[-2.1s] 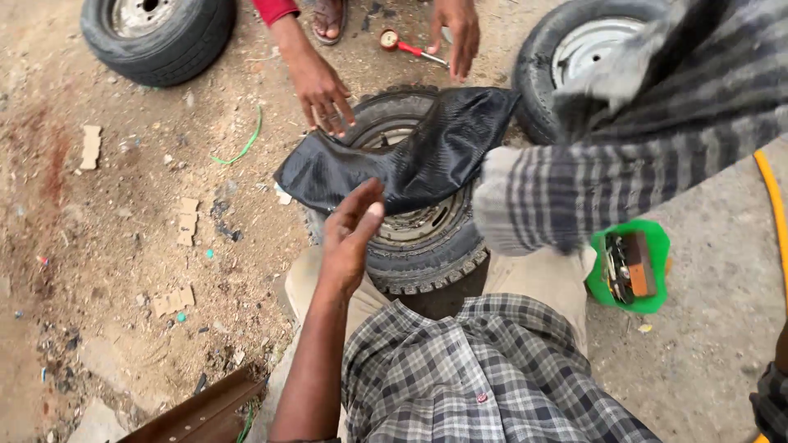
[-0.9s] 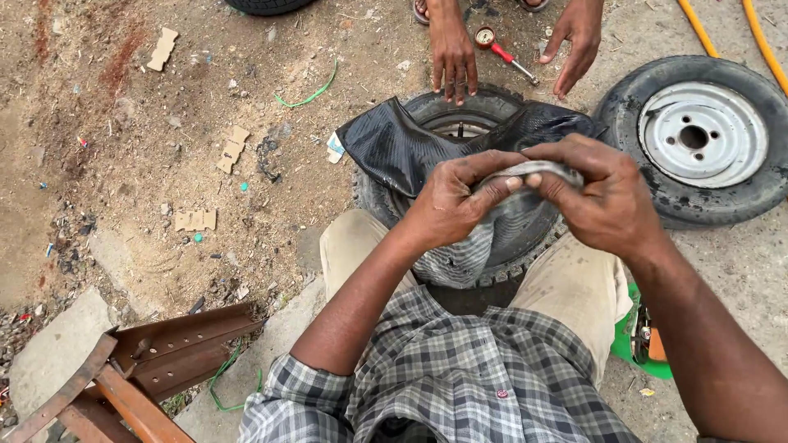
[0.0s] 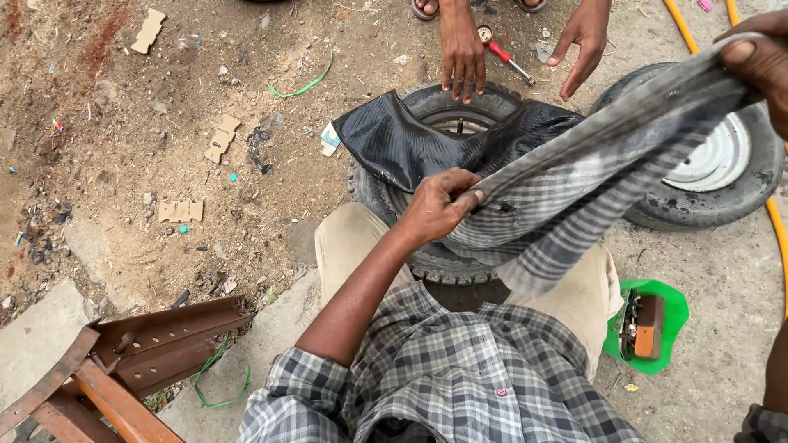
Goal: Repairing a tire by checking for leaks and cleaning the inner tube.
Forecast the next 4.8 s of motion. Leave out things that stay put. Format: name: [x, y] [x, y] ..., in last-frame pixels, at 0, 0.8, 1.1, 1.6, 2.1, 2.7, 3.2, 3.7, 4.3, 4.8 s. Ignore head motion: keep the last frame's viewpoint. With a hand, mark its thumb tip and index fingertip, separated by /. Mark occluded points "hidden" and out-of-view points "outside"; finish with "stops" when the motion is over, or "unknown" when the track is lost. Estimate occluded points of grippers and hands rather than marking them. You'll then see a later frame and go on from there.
grey checked cloth: [591, 172] [298, 239] [326, 239] [340, 228] [360, 168] [391, 227] [396, 246] stops
black rubber inner tube: [443, 148] [443, 148] [443, 148] [443, 148] [443, 148] [443, 148] [443, 148] [463, 147] [462, 149] [458, 115]
left hand: [481, 193]/[484, 185] [398, 234]/[398, 236] [401, 240]/[405, 240] [322, 234]/[329, 235] [259, 126]/[269, 128] [313, 287]/[312, 288] [307, 328]/[300, 330] [312, 313]/[305, 307] [403, 161]/[409, 176] [413, 46]/[422, 63]
right hand: [724, 46]/[721, 56] [378, 229]/[362, 173] [437, 260]/[435, 235] [434, 247]/[445, 235] [480, 111]/[481, 113] [484, 281]/[482, 277] [485, 288]/[480, 269] [467, 191]/[457, 158] [477, 203]/[471, 184] [579, 125]/[572, 110]

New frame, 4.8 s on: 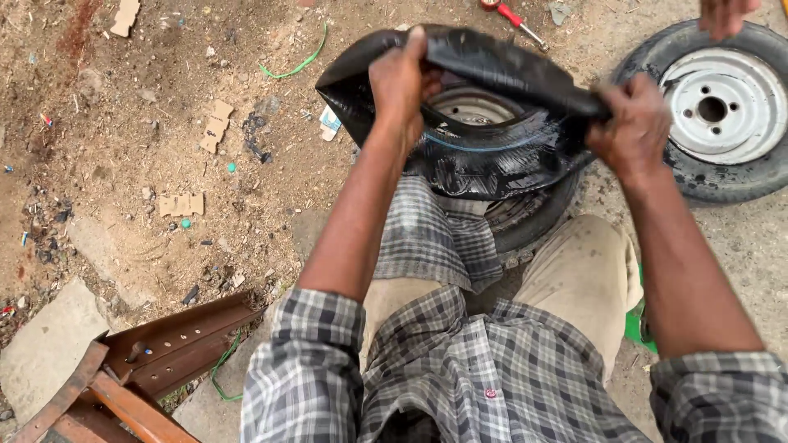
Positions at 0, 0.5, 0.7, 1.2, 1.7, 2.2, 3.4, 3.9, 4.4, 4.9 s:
grey checked cloth: [431, 240] [431, 240] [431, 240] [431, 240] [431, 240] [431, 240] [432, 262] [453, 269] [476, 266] [376, 251]
black rubber inner tube: [474, 111] [557, 38] [458, 150] [451, 170] [451, 166] [417, 173] [423, 175] [442, 185] [398, 186] [387, 173]
left hand: [421, 31]/[431, 49] [351, 4]/[375, 14] [353, 174]/[368, 173] [353, 204]/[347, 208] [347, 167]/[359, 177] [341, 234]/[347, 246] [366, 232]/[348, 218] [416, 262]/[383, 229] [409, 237]/[394, 218] [397, 227]/[395, 224]
right hand: [607, 111]/[599, 94] [640, 93]/[649, 28] [526, 227]/[504, 189] [508, 247]/[499, 205] [510, 196]/[534, 153] [473, 171]/[478, 132] [505, 261]/[515, 247] [498, 276]/[514, 268] [590, 265]/[588, 253] [442, 218]/[435, 203]

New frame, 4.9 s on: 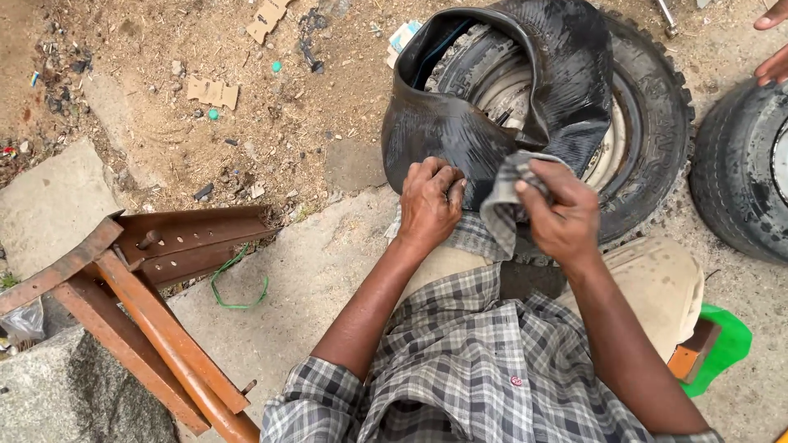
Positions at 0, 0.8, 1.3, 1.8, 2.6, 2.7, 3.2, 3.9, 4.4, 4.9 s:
grey checked cloth: [502, 212] [486, 217] [506, 235] [475, 208] [469, 233] [466, 235] [472, 203] [494, 236] [505, 205] [487, 205]
black rubber inner tube: [505, 117] [500, 115] [500, 118] [489, 115] [489, 119] [486, 121] [492, 115] [501, 119] [502, 111] [495, 108]
left hand: [462, 184]/[459, 180] [454, 206]/[447, 167] [457, 213]/[443, 162] [451, 215]/[421, 156] [438, 217]/[434, 168] [434, 214]/[432, 169] [421, 202]/[425, 174] [468, 197]/[461, 178] [435, 173]/[435, 165] [409, 201]/[406, 186]
right hand: [522, 190]/[520, 170] [495, 180]/[482, 157] [537, 237]/[521, 216] [453, 183]/[443, 155] [506, 224]/[487, 206] [503, 195]/[487, 178] [445, 227]/[441, 201] [516, 216]/[517, 197] [461, 228]/[466, 200] [432, 242]/[438, 205]

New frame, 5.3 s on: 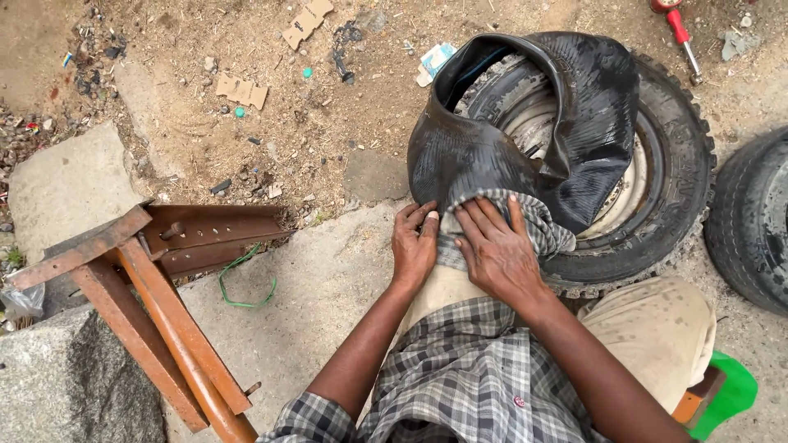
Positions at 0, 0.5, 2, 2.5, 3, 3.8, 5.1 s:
grey checked cloth: [517, 219] [519, 230] [494, 220] [500, 246] [505, 242] [512, 258] [496, 237]
right hand: [459, 240]/[462, 208] [480, 251]/[482, 222] [466, 213]/[467, 178] [502, 240]/[527, 209] [507, 251]/[506, 225] [549, 238]/[552, 216] [492, 236]/[495, 213]

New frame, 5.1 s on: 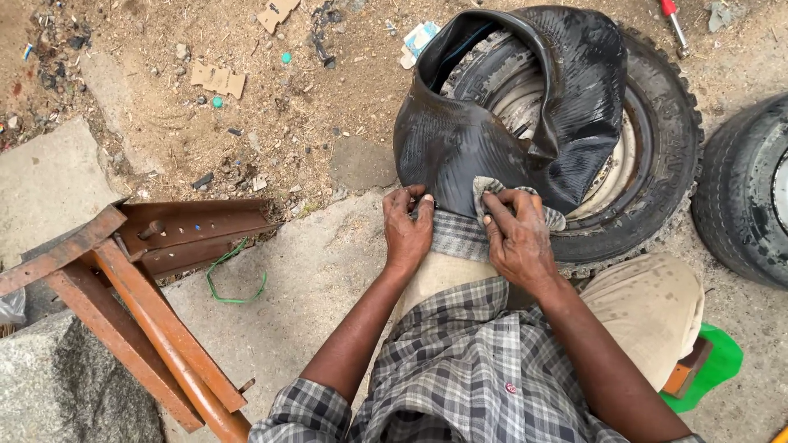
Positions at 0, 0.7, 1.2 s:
grey checked cloth: [486, 221] [491, 237] [496, 240]
left hand: [427, 201]/[421, 191] [427, 200]/[421, 191] [470, 201]/[477, 175]
right hand: [482, 220]/[484, 197] [508, 186]/[496, 171] [523, 210]/[519, 194]

